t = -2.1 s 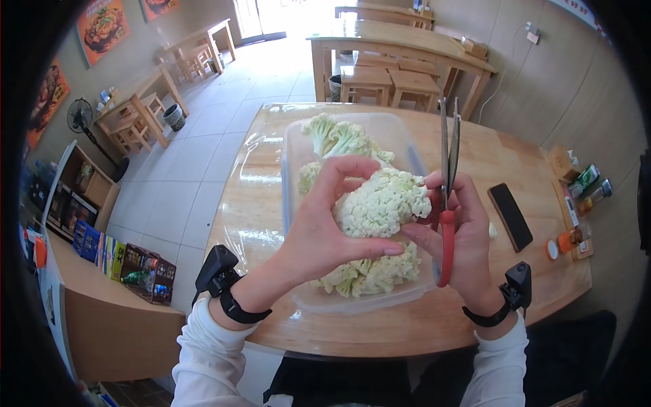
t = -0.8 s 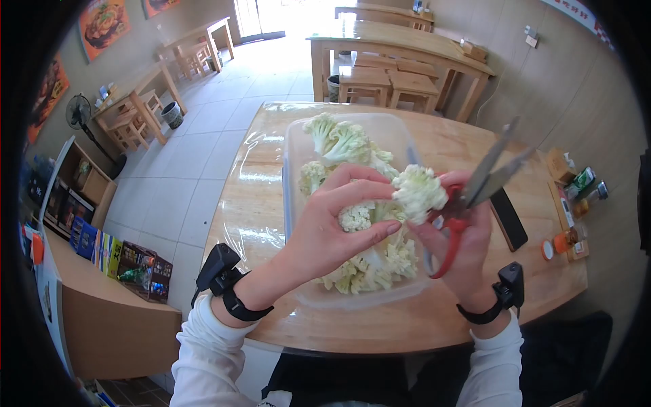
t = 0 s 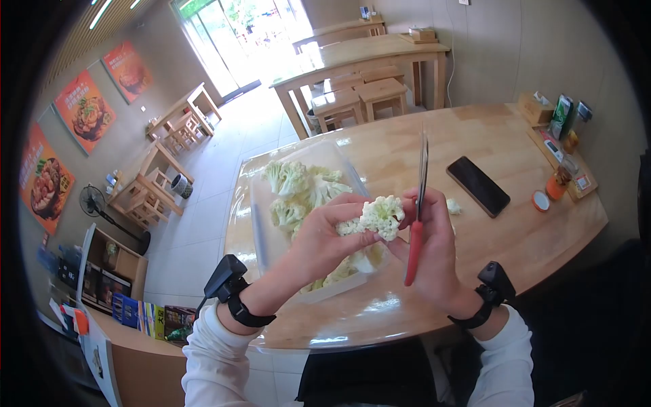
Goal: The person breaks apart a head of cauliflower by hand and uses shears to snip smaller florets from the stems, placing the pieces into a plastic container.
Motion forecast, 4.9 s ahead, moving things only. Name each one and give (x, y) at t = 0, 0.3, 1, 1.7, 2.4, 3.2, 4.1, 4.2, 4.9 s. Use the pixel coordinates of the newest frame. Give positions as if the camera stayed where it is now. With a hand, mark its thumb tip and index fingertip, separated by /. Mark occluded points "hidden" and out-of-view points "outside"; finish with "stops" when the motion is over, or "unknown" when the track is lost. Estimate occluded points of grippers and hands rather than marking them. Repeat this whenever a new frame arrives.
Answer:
red-handled kitchen shears: (418, 216) (450, 245) (455, 254) (422, 226) (323, 183) (351, 259) (351, 262) (369, 243) (338, 180)
cauliflower cluster with long stem: (351, 226) (365, 217) (317, 219) (275, 221) (284, 203) (260, 220) (247, 215) (238, 203) (296, 200)
small cauliflower floret: (382, 217) (393, 207) (423, 211) hidden hidden hidden hidden hidden hidden
left hand: (383, 241)/(385, 219) (388, 228)/(388, 208) (418, 219)/(401, 209) (287, 209)/(298, 193) (286, 225)/(270, 165) (285, 235)/(239, 224) (272, 228)/(239, 224) (251, 220)/(211, 199) (291, 212)/(287, 184)
right hand: (379, 237)/(407, 190) (439, 257)/(444, 224) (447, 263)/(440, 260) (411, 242)/(407, 228) (304, 215)/(316, 183) (346, 291)/(341, 243) (344, 280)/(342, 257) (357, 274)/(355, 251) (313, 215)/(322, 168)

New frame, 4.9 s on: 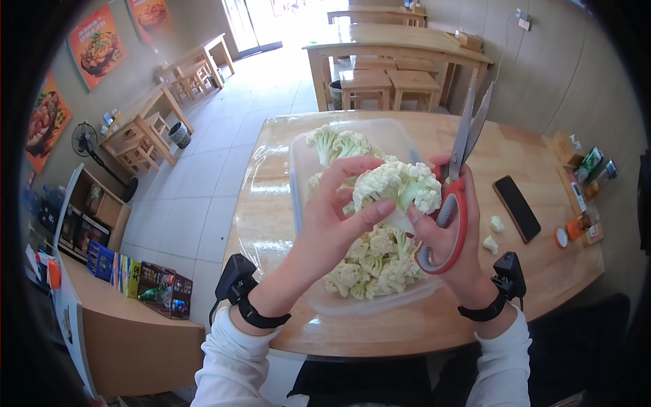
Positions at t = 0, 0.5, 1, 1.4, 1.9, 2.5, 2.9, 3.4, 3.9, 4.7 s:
red-handled kitchen shears: (454, 180) (471, 177) (442, 189) (418, 225) (410, 236) (456, 210) (434, 186) (455, 193) (430, 221) (418, 221)
cauliflower cluster with long stem: (392, 190) (380, 187) (313, 147) (293, 156) (307, 162) (316, 159) (373, 196) (329, 156) (316, 144) (311, 146)
slender cauliflower floret: (424, 190) (438, 184) hidden hidden hidden hidden hidden hidden hidden hidden
left hand: (390, 206)/(377, 165) (378, 199)/(367, 165) (316, 177)/(289, 132) (313, 186)/(264, 142) (322, 188)/(279, 151) (309, 185)/(294, 129) (370, 219)/(373, 156) (342, 184)/(332, 122) (329, 168)/(301, 121) (334, 175)/(294, 128)
right hand: (409, 214)/(434, 159) (421, 203)/(446, 154) (417, 227)/(423, 171) (405, 263)/(401, 206) (401, 255)/(391, 228) (439, 235)/(430, 213) (402, 221)/(410, 173) (436, 218)/(437, 176) (416, 256)/(412, 199) (400, 251)/(401, 204)

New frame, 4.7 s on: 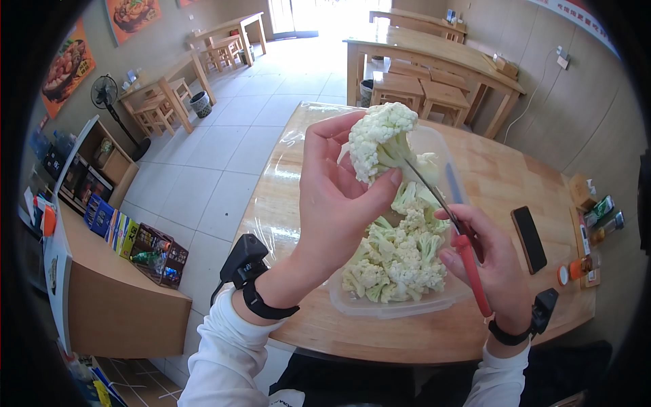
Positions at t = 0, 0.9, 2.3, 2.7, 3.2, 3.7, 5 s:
red-handled kitchen shears: (459, 234) (447, 238) (474, 243) (517, 219) (520, 197) (455, 209) (469, 206)
cauliflower cluster with long stem: (381, 139) (379, 148) (407, 147) (409, 153) (405, 187) (393, 228) (393, 228)
rounded cauliflower floret: hidden hidden hidden hidden (486, 186) (412, 264) (412, 264)
left hand: (399, 174)/(362, 116) (399, 173)/(357, 125) (410, 191)/(401, 109) (414, 190)/(400, 114) (419, 216)/(424, 142) (382, 208)/(386, 188) (352, 212)/(359, 195)
right hand: (437, 260)/(444, 215) (430, 251)/(431, 229) (457, 258)/(458, 228) (491, 236)/(497, 206) (487, 201)/(501, 166) (433, 219)/(436, 186) (447, 212)/(455, 177)

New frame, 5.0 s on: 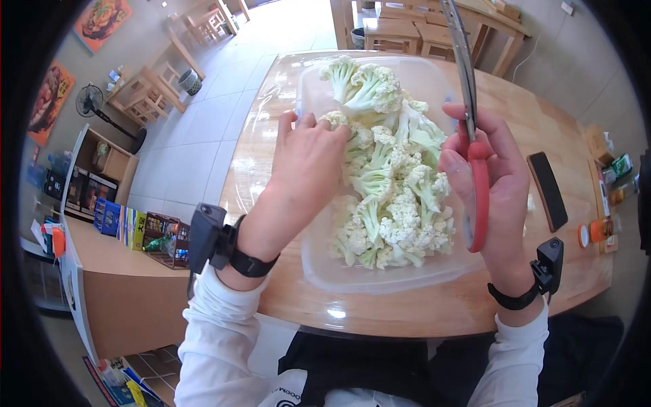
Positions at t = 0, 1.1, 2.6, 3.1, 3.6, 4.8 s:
red-handled kitchen shears: (475, 146) (504, 127) (493, 165) (499, 171) (484, 161) (498, 161)
large round cauliflower cluster: (368, 88) (419, 113) (425, 123) (418, 131) (415, 125) (419, 131)
left hand: (333, 165)/(339, 143) (366, 89)/(391, 99) (430, 166)/(407, 96) (388, 105)/(396, 89) (425, 148)/(394, 104) (431, 184)/(406, 92)
right hand: (444, 154)/(451, 106) (474, 139)/(483, 97) (418, 200)/(480, 107) (427, 195)/(487, 111) (440, 175)/(483, 106) (453, 172)/(489, 111)

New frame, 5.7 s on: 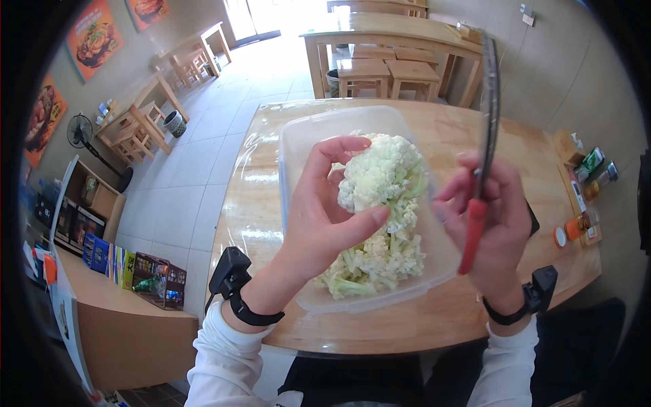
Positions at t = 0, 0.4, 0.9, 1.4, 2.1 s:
red-handled kitchen shears: (478, 198) (430, 192) (489, 181) (480, 197) (463, 182)
large round cauliflower cluster: (378, 175) (377, 180) (375, 174) (353, 155) (384, 181)
left hand: (389, 214)/(362, 141) (382, 220)/(364, 150) (363, 188)/(359, 141) (319, 143)/(356, 137) (352, 175)/(367, 146)
right hand: (435, 208)/(462, 151) (410, 202)/(423, 153) (452, 196)/(466, 146) (461, 216)/(462, 175) (414, 199)/(443, 147)

